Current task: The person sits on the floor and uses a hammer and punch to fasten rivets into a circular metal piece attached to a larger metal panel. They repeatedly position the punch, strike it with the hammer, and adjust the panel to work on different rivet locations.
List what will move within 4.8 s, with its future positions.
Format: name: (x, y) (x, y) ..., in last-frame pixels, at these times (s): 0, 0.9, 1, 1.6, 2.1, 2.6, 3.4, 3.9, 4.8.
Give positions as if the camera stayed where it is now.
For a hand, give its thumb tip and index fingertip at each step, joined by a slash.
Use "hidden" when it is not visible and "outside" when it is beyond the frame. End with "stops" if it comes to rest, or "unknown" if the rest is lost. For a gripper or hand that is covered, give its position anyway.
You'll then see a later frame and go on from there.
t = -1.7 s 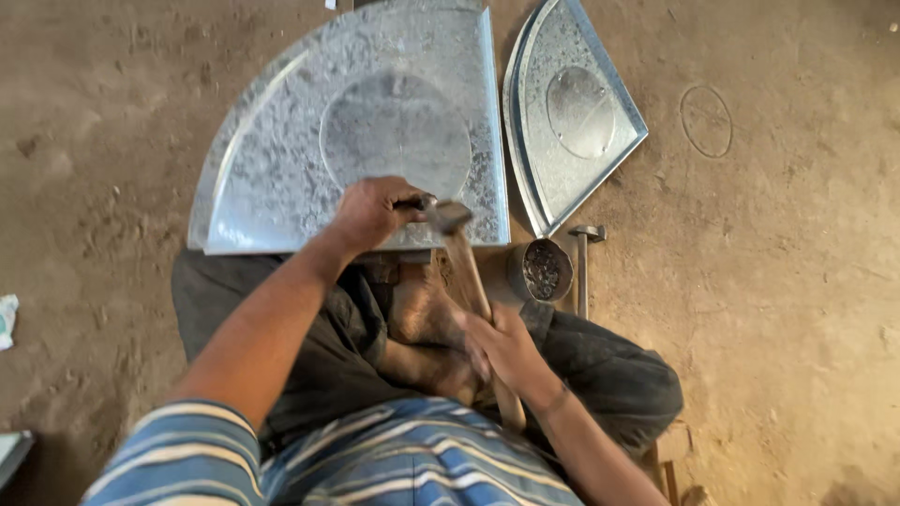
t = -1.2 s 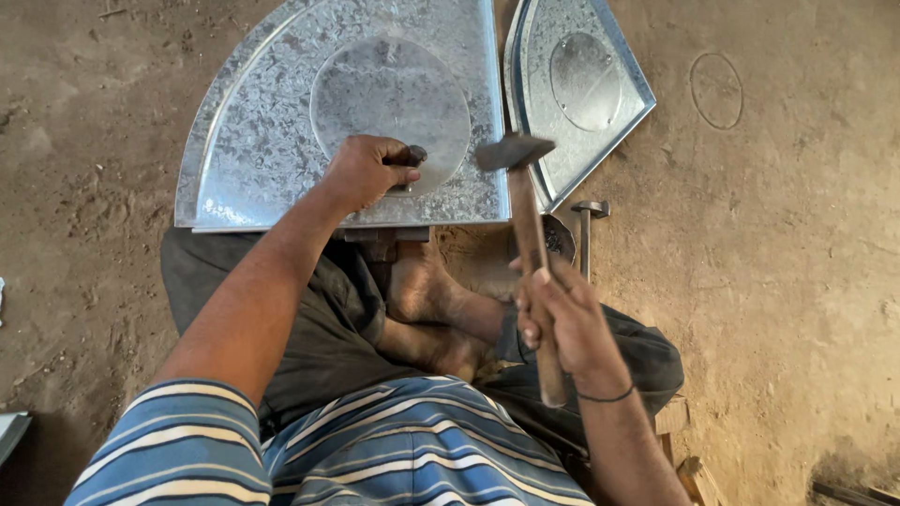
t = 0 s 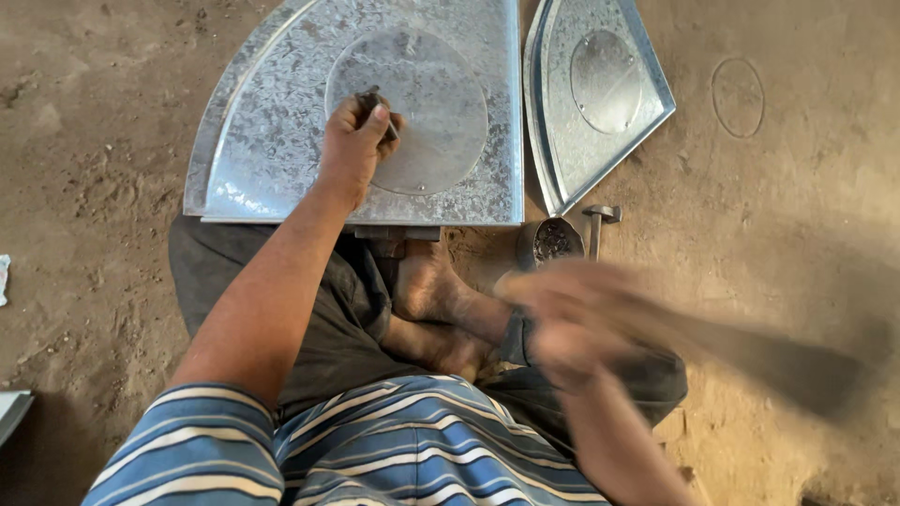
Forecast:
wooden-handled hammer: (696, 337) (533, 251) (577, 232) (550, 209) (603, 325) (607, 309) (642, 175) (610, 317) (496, 207)
dark metal punch: (377, 110) (420, 157) (420, 159) (419, 162) (395, 109) (399, 114) stops
left hand: (387, 105)/(390, 106) (428, 171)/(431, 152) (427, 180)/(429, 158) (425, 179)/(427, 159) (394, 123)/(381, 105) (395, 127)/(387, 107) stops
right hand: (576, 301)/(566, 299) (533, 287)/(523, 308) (570, 285)/(546, 299) (542, 277)/(521, 292) (529, 309)/(518, 309) (530, 295)/(507, 311) (550, 253)/(534, 264) (516, 292)/(499, 292) (507, 236)/(506, 255)

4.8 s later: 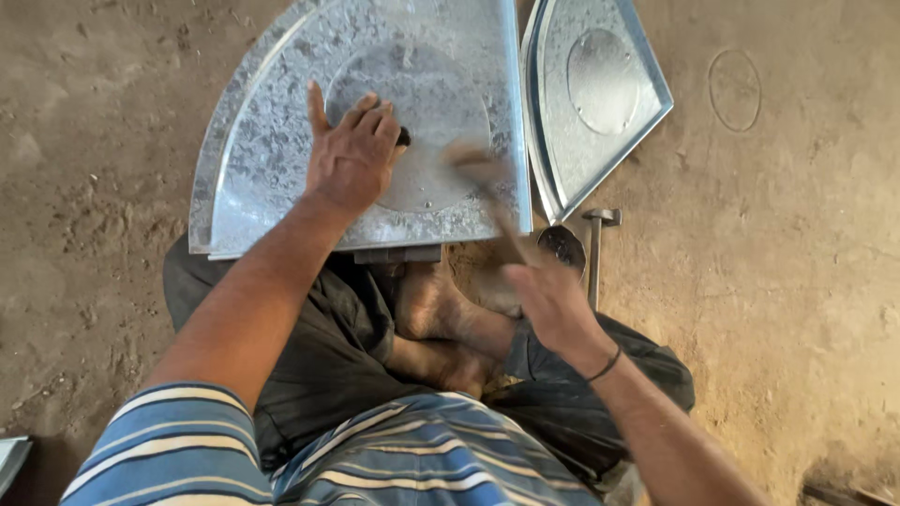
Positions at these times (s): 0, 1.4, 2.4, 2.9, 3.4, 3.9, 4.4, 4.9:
wooden-handled hammer: (509, 232) (521, 234) (561, 292) (495, 275) (496, 277) (489, 278) (722, 393) (549, 275)
dark metal punch: (402, 136) (394, 139) (416, 161) (423, 184) (415, 189) (415, 189) (383, 209) (381, 164)
large quarter-circle metal panel with disc: (377, 122) (378, 120) (383, 124) (383, 124) (383, 124) (383, 124) (381, 88) (381, 52)
left hand: (398, 147)/(390, 120) (394, 152)/(386, 113) (433, 175)/(435, 165) (432, 202)/(433, 183) (432, 201)/(431, 180) (435, 203)/(434, 182) (379, 211)/(383, 205) (390, 169)/(380, 168)
right hand: (522, 264)/(520, 280) (514, 279)/(503, 304) (560, 342)/(542, 350) (490, 312)/(499, 326) (509, 304)/(511, 330) (482, 321)/(487, 336) (726, 454)/(694, 422) (490, 262)/(491, 272)

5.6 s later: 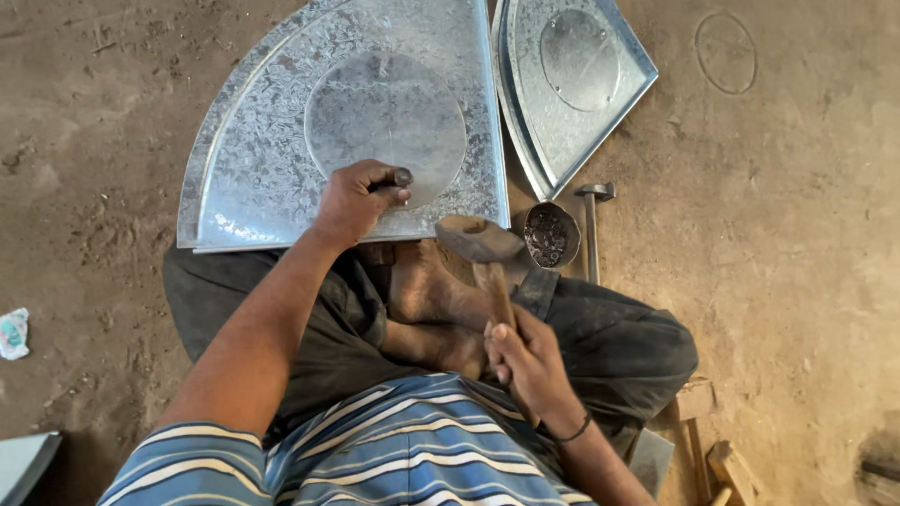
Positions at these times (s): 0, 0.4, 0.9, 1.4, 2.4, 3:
wooden-handled hammer: (496, 295) (725, 355) (553, 264) (458, 246) (444, 251) (442, 248)
dark metal punch: (397, 179) (402, 194) (358, 153) (356, 152) (353, 151) (348, 151)
left hand: (407, 190)/(406, 175) (410, 208)/(412, 188) (373, 154)/(371, 155) (370, 158)/(368, 158) (369, 153)/(367, 155) (363, 149)/(360, 150)
right hand: (498, 319)/(490, 325) (598, 331)/(571, 306) (534, 306)/(507, 286) (462, 257)/(468, 281) (448, 263)/(454, 284) (448, 271)/(465, 279)

